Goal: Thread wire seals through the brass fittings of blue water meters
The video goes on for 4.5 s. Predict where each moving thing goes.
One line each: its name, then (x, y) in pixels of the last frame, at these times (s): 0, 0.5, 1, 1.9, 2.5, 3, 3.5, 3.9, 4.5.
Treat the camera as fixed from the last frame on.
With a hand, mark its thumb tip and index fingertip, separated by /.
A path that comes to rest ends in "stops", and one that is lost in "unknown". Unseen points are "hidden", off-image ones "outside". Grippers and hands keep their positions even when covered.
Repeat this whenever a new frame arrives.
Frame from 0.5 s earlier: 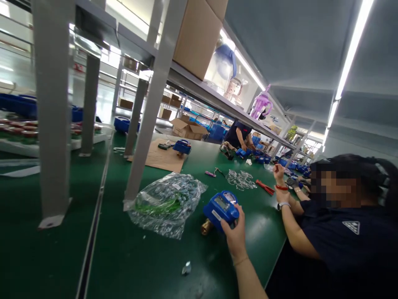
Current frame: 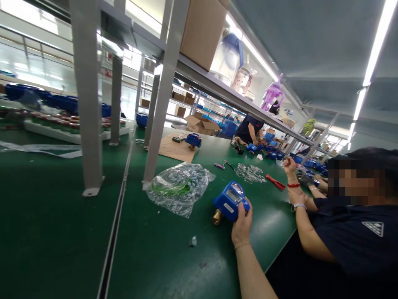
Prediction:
blue water meter with brass fittings: (231, 202) (209, 214) (156, 256) (182, 234) stops
small pale blue-green wire seal: (193, 242) (193, 242) (214, 252) (265, 280) (262, 273) (262, 266) (246, 268) (225, 265) (192, 259)
right hand: (244, 204)/(238, 198) (239, 211)/(228, 202) (191, 259)/(184, 224) (266, 289)/(257, 265) (261, 277)/(257, 259) (256, 270)/(254, 254) (244, 279)/(228, 257) unknown

